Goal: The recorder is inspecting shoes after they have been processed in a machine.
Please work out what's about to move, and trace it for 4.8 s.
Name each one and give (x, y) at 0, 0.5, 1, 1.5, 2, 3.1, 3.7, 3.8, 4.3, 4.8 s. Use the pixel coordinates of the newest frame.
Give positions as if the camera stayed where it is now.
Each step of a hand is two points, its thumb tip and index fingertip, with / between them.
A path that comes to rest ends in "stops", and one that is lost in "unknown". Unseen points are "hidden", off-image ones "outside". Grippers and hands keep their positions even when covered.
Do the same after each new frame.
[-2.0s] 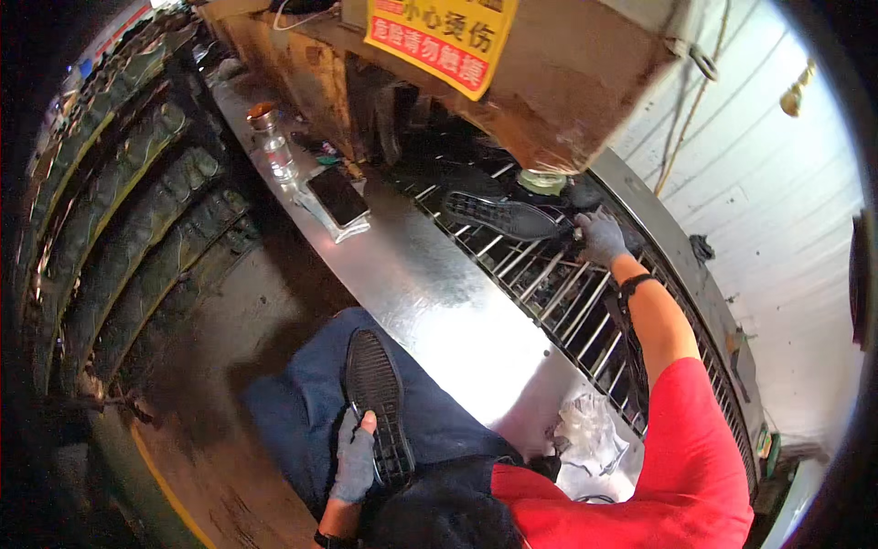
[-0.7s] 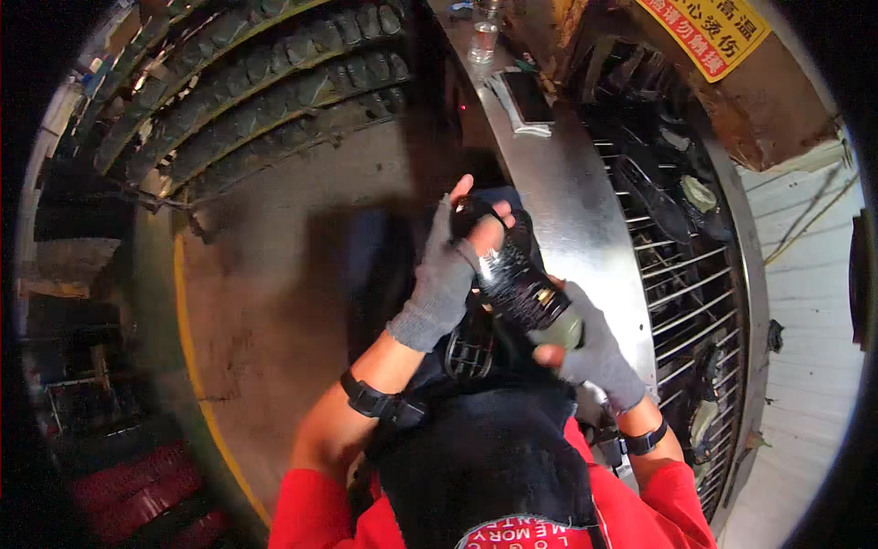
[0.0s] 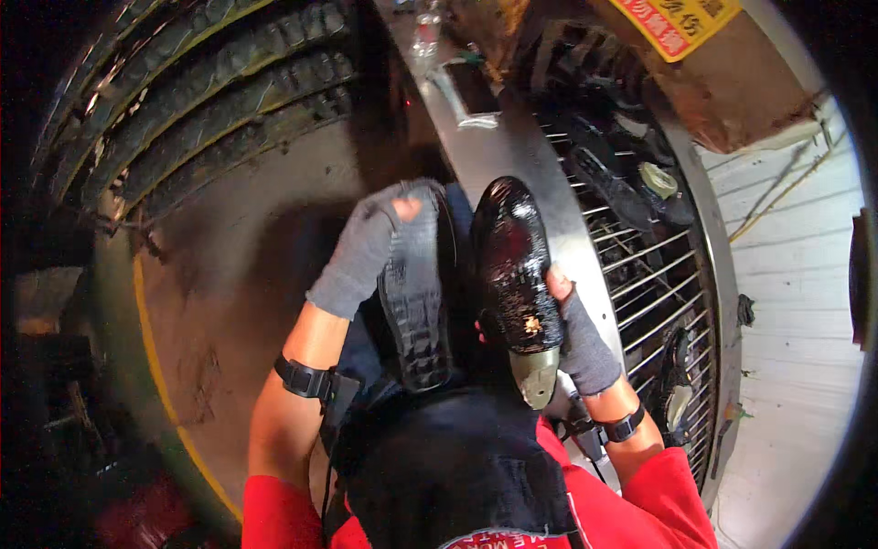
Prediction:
glossy black shoe on green last: (517, 281) (417, 298) (410, 301) (386, 332) (513, 294) (468, 398) (432, 297) (430, 289) (372, 323) (395, 302)
black rubber sole: (416, 288) (354, 284) (347, 259) (361, 271) (458, 287) (432, 401) (391, 321) (392, 340) (402, 293) (438, 269)
left hand: (420, 203)/(427, 194) (345, 190)/(409, 173) (423, 299)/(417, 188) (386, 365)/(350, 231) (418, 319)/(433, 207) (422, 307)/(438, 344) (373, 227)/(411, 252) (356, 248)/(400, 241) (313, 263)/(387, 260) (336, 285)/(397, 242)
right hand: (547, 265)/(504, 273) (472, 273)/(426, 285) (471, 282)/(425, 306) (450, 330)/(427, 344) (542, 286)/(524, 232) (469, 458)/(477, 358) (488, 216)/(435, 253) (491, 191)/(425, 253) (441, 368)/(436, 340) (409, 320)/(429, 193)

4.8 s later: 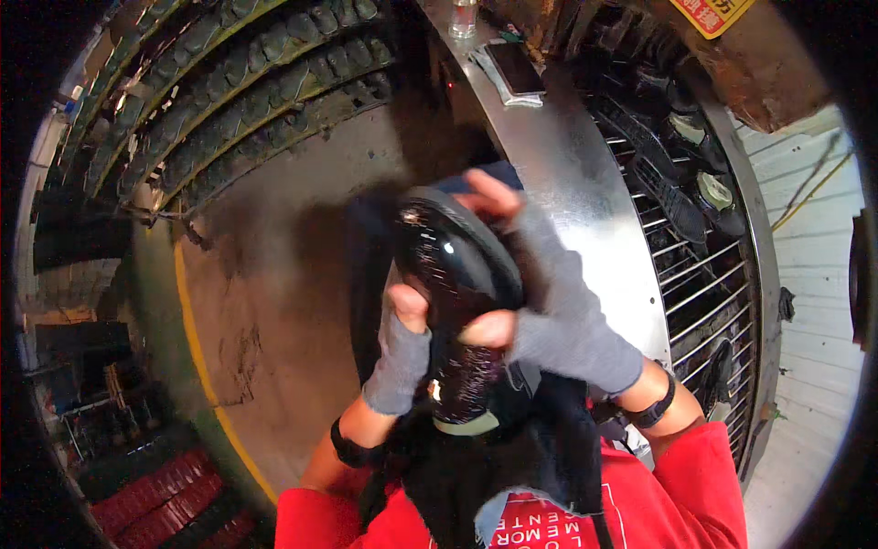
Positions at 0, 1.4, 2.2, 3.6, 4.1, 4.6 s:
glossy black shoe on green last: (460, 309) (676, 297) (719, 381) stops
black rubber sole: (505, 274) (654, 269) hidden hidden hidden hidden
glossy black shoe on green last: (719, 202) (719, 202) (719, 202) (712, 273) (692, 307) (570, 312)
black rubber sole: (668, 199) (668, 199) (658, 175) (475, 284) (476, 286) (456, 287)
left hand: (393, 285)/(453, 235) (460, 254)/(475, 248) (431, 258)/(444, 258) (483, 286)/(483, 277) (472, 265)/(454, 240) (538, 260)/(525, 212)
right hand: (470, 323)/(488, 187) (687, 281)/(664, 268) (631, 198)/(655, 166) (721, 235)/(723, 231) (714, 289)/(693, 279) (558, 294)/(575, 247)

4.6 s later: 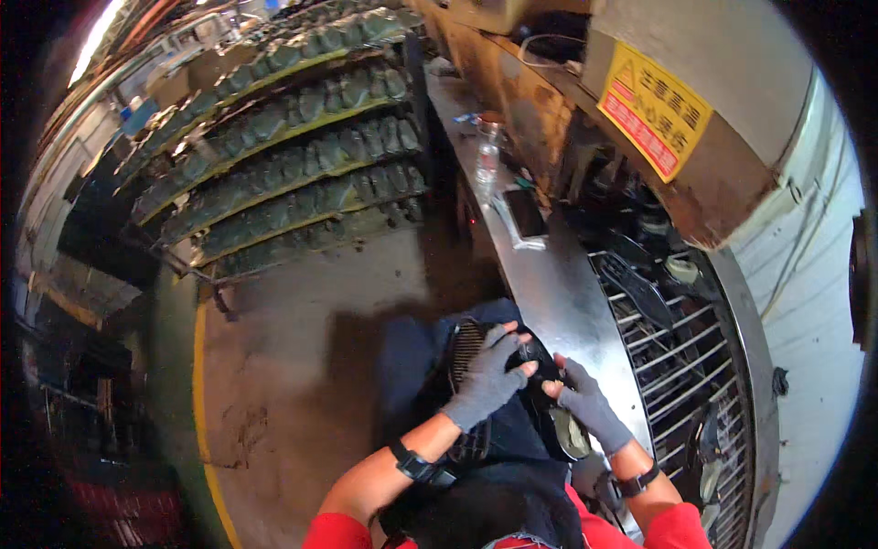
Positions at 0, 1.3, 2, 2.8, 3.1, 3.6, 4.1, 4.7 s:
glossy black shoe on green last: (551, 398) (567, 361) (501, 378) (497, 372) (491, 390) (441, 389) (539, 375) (507, 411)
black rubber sole: (466, 384) (473, 393) (459, 343) (465, 335) (458, 368) (431, 344) (489, 379) (478, 404)
left hand: (531, 365)/(523, 328) (479, 335)/(470, 309) (436, 280)/(477, 265) (482, 352)/(493, 285) (498, 396)/(486, 311) (414, 413)/(387, 314) (506, 368)/(503, 330) (473, 402)/(478, 368)
right hand: (546, 390)/(564, 356) (596, 351)/(561, 361) (533, 356)/(495, 364) (540, 364)/(501, 369) (532, 380)/(489, 383) (532, 402)/(502, 400) (536, 415)/(529, 359) (495, 453)/(500, 383)

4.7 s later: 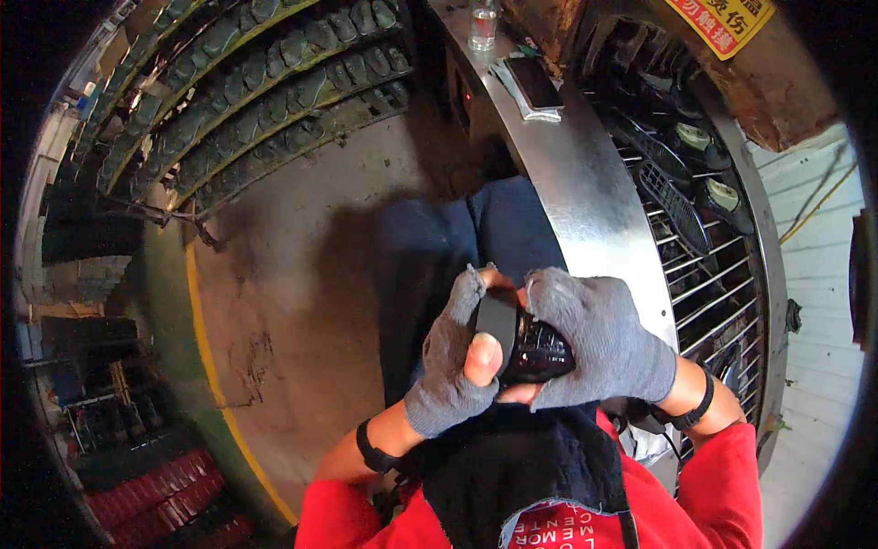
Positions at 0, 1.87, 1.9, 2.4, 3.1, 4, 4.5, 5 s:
glossy black shoe on green last: (539, 350) (481, 290) (477, 294) (468, 325) (506, 307) (485, 263) (466, 237) (416, 225)
black rubber sole: (494, 329) (530, 276) (527, 281) (521, 276) (456, 334) (452, 260) (440, 248) (477, 208)
left hand: (493, 342)/(493, 282) (427, 217)/(473, 219) (414, 220)/(470, 220) (396, 305)/(452, 262) (433, 187)/(471, 161) (456, 272)/(467, 256) (459, 263)/(426, 229) (422, 303)/(462, 217)
right hand: (521, 400)/(525, 305) (456, 480)/(445, 418) (452, 477)/(440, 422) (482, 348)/(521, 247) (513, 289)/(479, 263) (507, 256)/(484, 255) (493, 254)/(493, 217) (512, 246)/(489, 213)

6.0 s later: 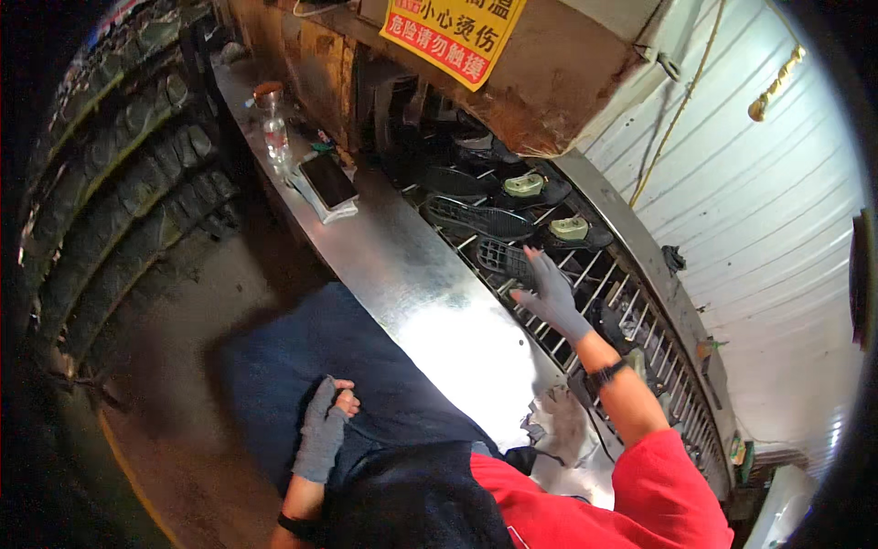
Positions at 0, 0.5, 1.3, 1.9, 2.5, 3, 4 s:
glossy black shoe on green last: (578, 233) (578, 233) (557, 302) (339, 428) (348, 406) (319, 429) (275, 467)
black rubber sole: (510, 261) (379, 361) (350, 390) (350, 390) (300, 397) (298, 413) (274, 404)
left hand: (348, 393)/(351, 386) (344, 367)/(354, 360) (317, 387)/(304, 368) (271, 357)/(298, 318) (246, 341)/(281, 305) (242, 362)/(286, 315) (279, 519)/(204, 402)
right hand: (520, 297)/(534, 253) (463, 340)/(447, 301) (564, 279)/(552, 283) (384, 388)/(359, 406) (386, 365)/(357, 386) (372, 382)/(347, 403) (398, 405)/(372, 417)

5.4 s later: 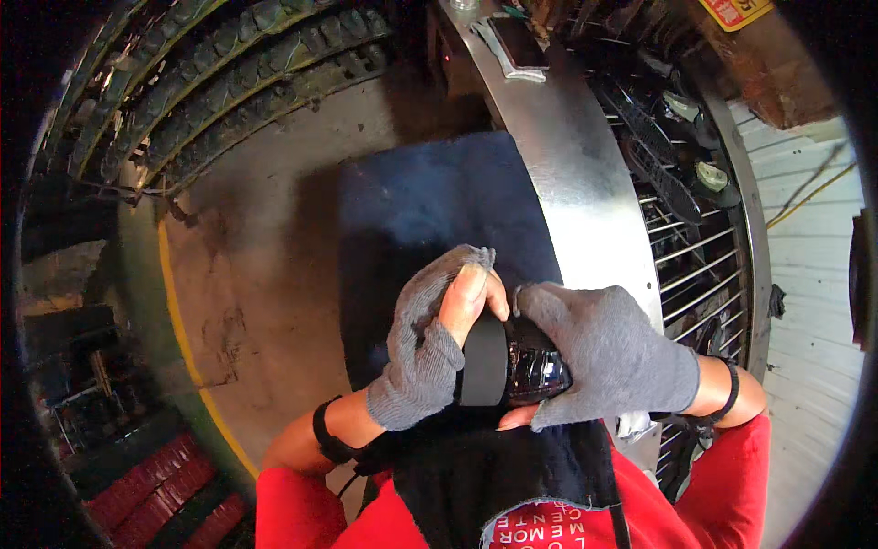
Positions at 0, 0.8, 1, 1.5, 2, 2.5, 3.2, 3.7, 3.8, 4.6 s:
glossy black shoe on green last: (535, 368) (494, 367) (451, 259) (434, 288) (441, 287) (453, 275) (491, 289) hidden hidden hidden
black rubber sole: (480, 361) (467, 436) (495, 235) (486, 260) (425, 186) (407, 304) (461, 309) hidden hidden hidden
black rubber sole: (661, 183) (661, 183) (661, 183) (661, 183) (661, 183) (661, 183) (661, 183) (659, 190) (658, 191) (654, 204)
left hand: (474, 278)/(492, 301) (430, 204)/(448, 193) (391, 194)/(462, 204) (355, 229)/(468, 222) (430, 300)/(389, 224) (411, 199)/(435, 117) (420, 205)/(426, 169) (489, 254)/(490, 241) (490, 275)/(487, 254) (467, 241)/(480, 241)
right hand: (523, 425)/(529, 315) (501, 404)/(474, 335) (432, 463)/(429, 403) (492, 326)/(492, 313) (458, 309)/(459, 211) (493, 252)/(423, 239) (514, 300)/(493, 276) (618, 249)/(624, 227) (669, 275)/(683, 252) (623, 241)/(636, 184)

